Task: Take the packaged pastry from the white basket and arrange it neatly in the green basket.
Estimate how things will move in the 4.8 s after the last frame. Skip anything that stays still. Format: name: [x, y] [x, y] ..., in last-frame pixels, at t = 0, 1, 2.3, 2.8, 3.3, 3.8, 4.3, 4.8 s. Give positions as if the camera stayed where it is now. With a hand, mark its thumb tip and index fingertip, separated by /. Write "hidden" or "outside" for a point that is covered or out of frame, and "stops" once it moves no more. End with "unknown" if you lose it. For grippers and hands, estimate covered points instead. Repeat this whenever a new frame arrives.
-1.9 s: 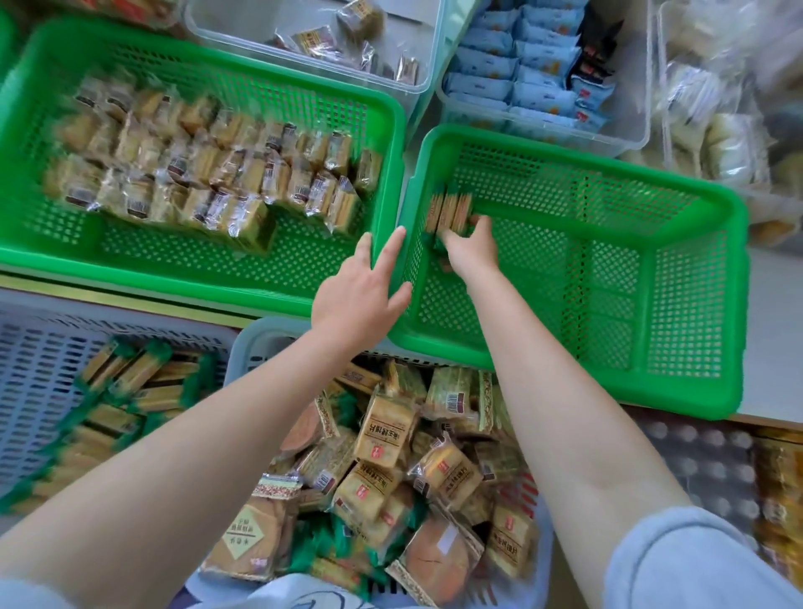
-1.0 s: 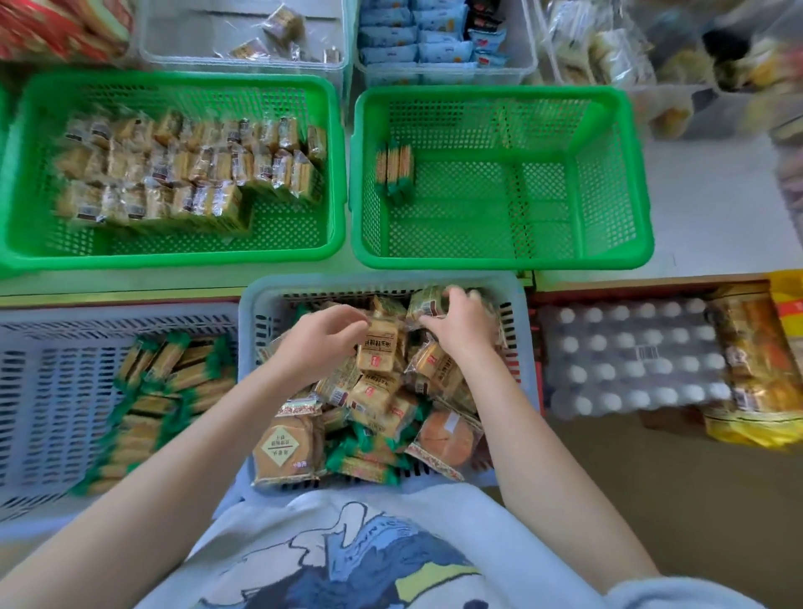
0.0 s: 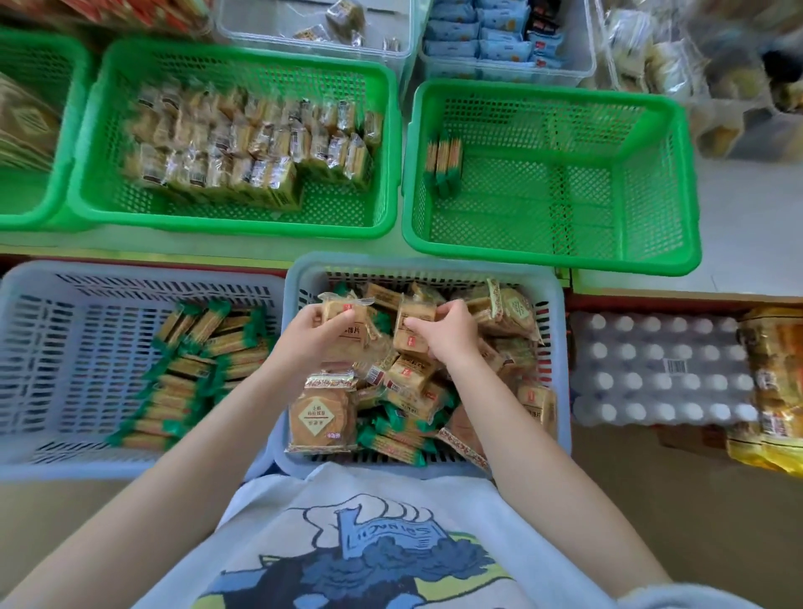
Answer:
tan square pastry packet: [343, 324] [269, 256] [306, 182] stops
tan square pastry packet: [414, 325] [283, 241] [323, 173] [322, 183] stops
round brown pastry in clear wrapper: [333, 328] [333, 328] [333, 328] [333, 328] [335, 308] [252, 382] [238, 393] [246, 423]
round brown pastry packet with diamond label: [320, 416] [320, 416] [320, 416] [320, 416] [320, 416] [320, 413] [289, 414] [268, 385]
round brown pastry in clear wrapper: hidden hidden hidden hidden hidden hidden [277, 449] [302, 435]
left hand: [357, 311]/[348, 315] [261, 233]/[272, 227] [249, 210]/[243, 231] [237, 247]/[242, 241] [279, 325]/[280, 294] [254, 369]/[255, 364] [240, 378]/[250, 374] [251, 369]/[268, 377]
right hand: [406, 315]/[436, 312] [270, 238]/[276, 229] [286, 171]/[328, 184] [335, 287]/[353, 283] [328, 318]/[350, 311] [327, 393]/[344, 395] [279, 412]/[302, 420] [306, 392]/[307, 391]

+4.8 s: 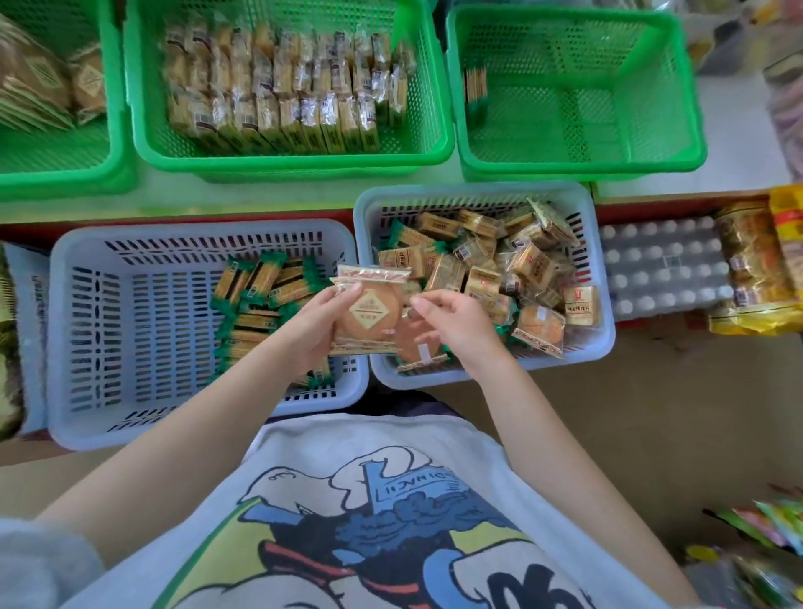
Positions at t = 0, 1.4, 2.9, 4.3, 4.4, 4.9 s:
round brown pastry in clear wrapper: [364, 342] [101, 212] outside hidden hidden hidden
round brown pastry packet with diamond label: [369, 309] [110, 206] outside hidden hidden hidden
round brown pastry in clear wrapper: [420, 340] [84, 201] outside hidden hidden hidden
green-ended cracker pack: hidden hidden hidden [195, 361] [177, 368] [202, 354]
left hand: [369, 288]/[365, 303] [54, 156]/[93, 158] outside [190, 357]/[189, 365] [176, 360]/[174, 368] [198, 350]/[204, 356]
right hand: [418, 303]/[414, 304] [93, 177]/[136, 140] outside [245, 334]/[257, 342] [261, 354]/[278, 358] [237, 349]/[274, 350]

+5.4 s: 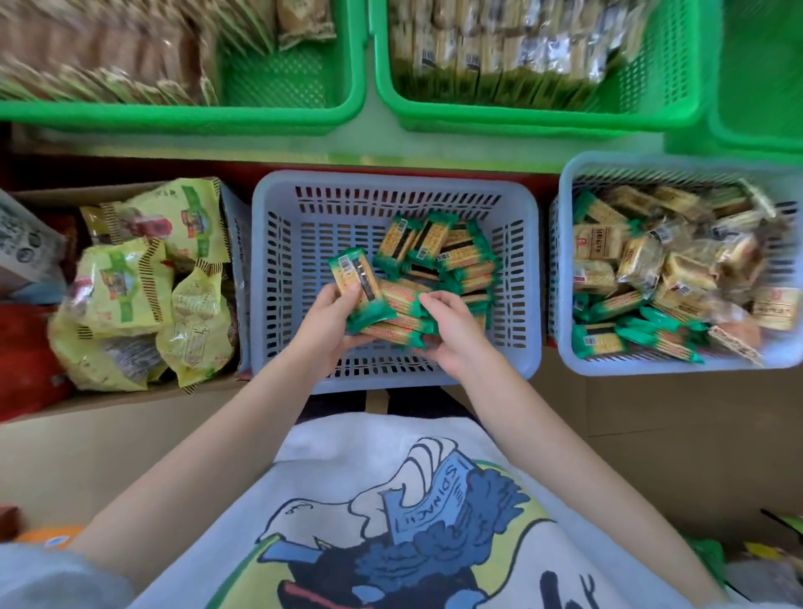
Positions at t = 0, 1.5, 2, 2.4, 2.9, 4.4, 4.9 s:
green-ended cracker pack: [359, 285] outside outside [760, 23] [733, 26] [724, 37] [724, 37]
bunch of green-ended cracker packs: [401, 314] outside outside [800, 19] [764, 31] [754, 48] [754, 48]
round brown pastry packet with diamond label: [763, 203] [763, 203] [763, 203] [763, 203] [763, 203] [771, 247] [709, 274]
left hand: [358, 286]/[362, 287] outside outside [758, 111]/[721, 66] [755, 112]/[712, 81] outside [755, 275]/[732, 270]
right hand: [417, 298]/[421, 301] outside outside [751, 23]/[775, 33] [732, 33]/[759, 44] outside [736, 323]/[738, 331]

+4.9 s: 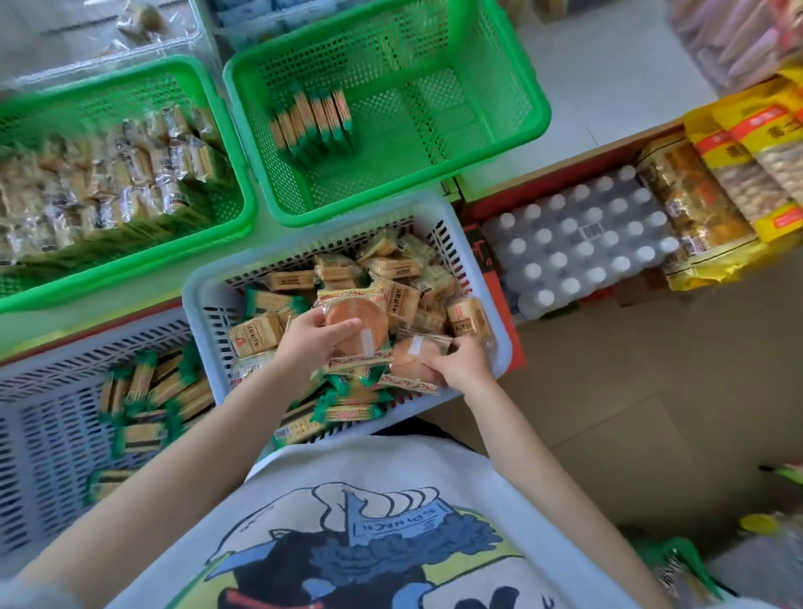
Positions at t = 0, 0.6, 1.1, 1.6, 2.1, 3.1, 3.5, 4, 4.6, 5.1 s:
round brown pastry packet with diamond label: [355, 325] [351, 310] [141, 317] outside outside stops
round brown pastry in clear wrapper: [415, 362] [366, 295] [138, 308] outside outside outside stops
green-ended cracker pack: [113, 485] [113, 485] [113, 485] [113, 485] [113, 485] [113, 485] [113, 485] [117, 486] [104, 507] [60, 514]
green-ended cracker pack: hidden hidden hidden hidden hidden hidden [179, 432] [184, 443] [137, 465] [139, 468]
left hand: [362, 321]/[353, 320] [347, 288]/[348, 288] [105, 296]/[128, 292] outside outside outside [27, 476]/[54, 473] [76, 481]/[101, 488] [56, 491]/[78, 493] outside/[36, 497]
right hand: [414, 356]/[438, 358] [370, 273]/[380, 276] [101, 297]/[137, 289] outside outside outside [167, 437]/[195, 417] [182, 444]/[230, 422] [132, 458]/[160, 450] [129, 466]/[145, 464]

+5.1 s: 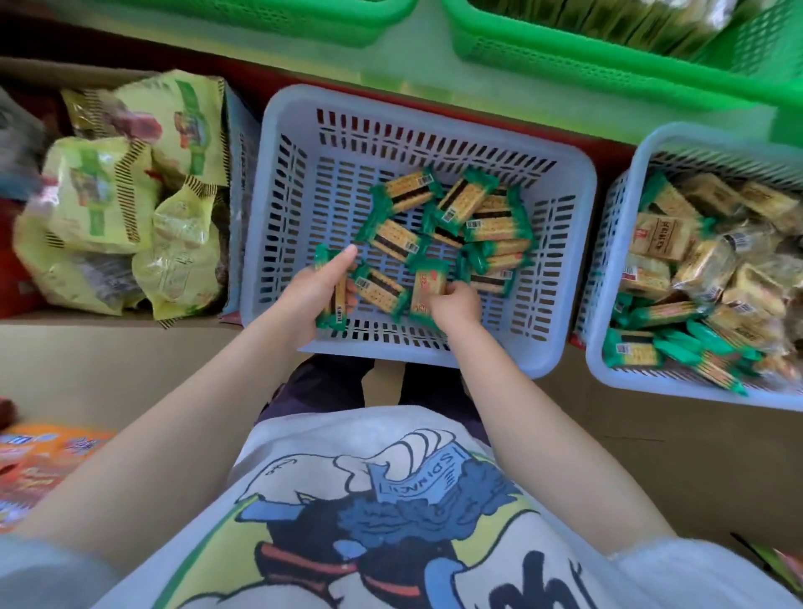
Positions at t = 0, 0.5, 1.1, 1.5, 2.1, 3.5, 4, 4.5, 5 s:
green-ended cracker pack: [334, 291] [305, 291] [297, 262] [401, 115] outside [769, 91] hidden hidden hidden
green-ended cracker pack: [428, 293] [322, 292] [320, 261] [430, 119] outside [785, 87] hidden hidden hidden
green-ended cracker pack: [379, 290] [381, 291] [387, 240] [464, 122] outside [787, 88] hidden hidden hidden
bunch of green-ended cracker packs: [499, 260] [499, 260] [499, 260] [499, 260] [499, 260] [499, 260] [499, 260] [499, 260] [482, 260]
left hand: [359, 246]/[364, 271] [333, 267]/[336, 270] [324, 226]/[327, 233] [493, 30]/[482, 64] outside outside outside/[781, 133] [455, 247]/[454, 252] [454, 280]/[439, 283]
right hand: [421, 286]/[433, 292] [378, 267]/[393, 282] [374, 236]/[388, 243] [488, 78]/[482, 96] outside outside outside [490, 202]/[495, 183] [481, 286]/[486, 222]

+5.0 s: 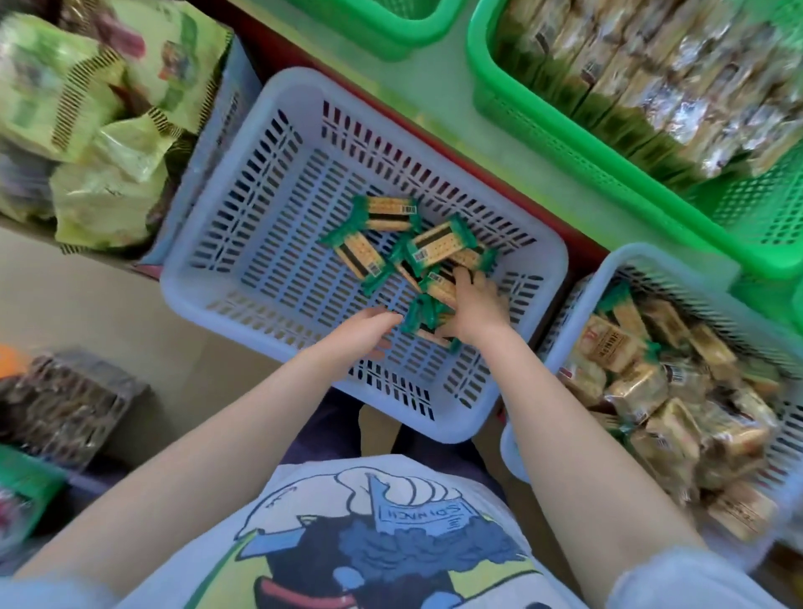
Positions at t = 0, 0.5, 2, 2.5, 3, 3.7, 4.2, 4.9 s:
bunch of green-ended cracker packs: [439, 305] [433, 316] outside outside outside outside outside hidden
left hand: [403, 314]/[390, 313] [421, 321]/[384, 301] outside outside outside outside outside/[778, 303] [398, 251]/[359, 196]
right hand: [430, 331]/[457, 271] [414, 323]/[433, 310] outside outside outside outside outside [445, 224]/[491, 255]

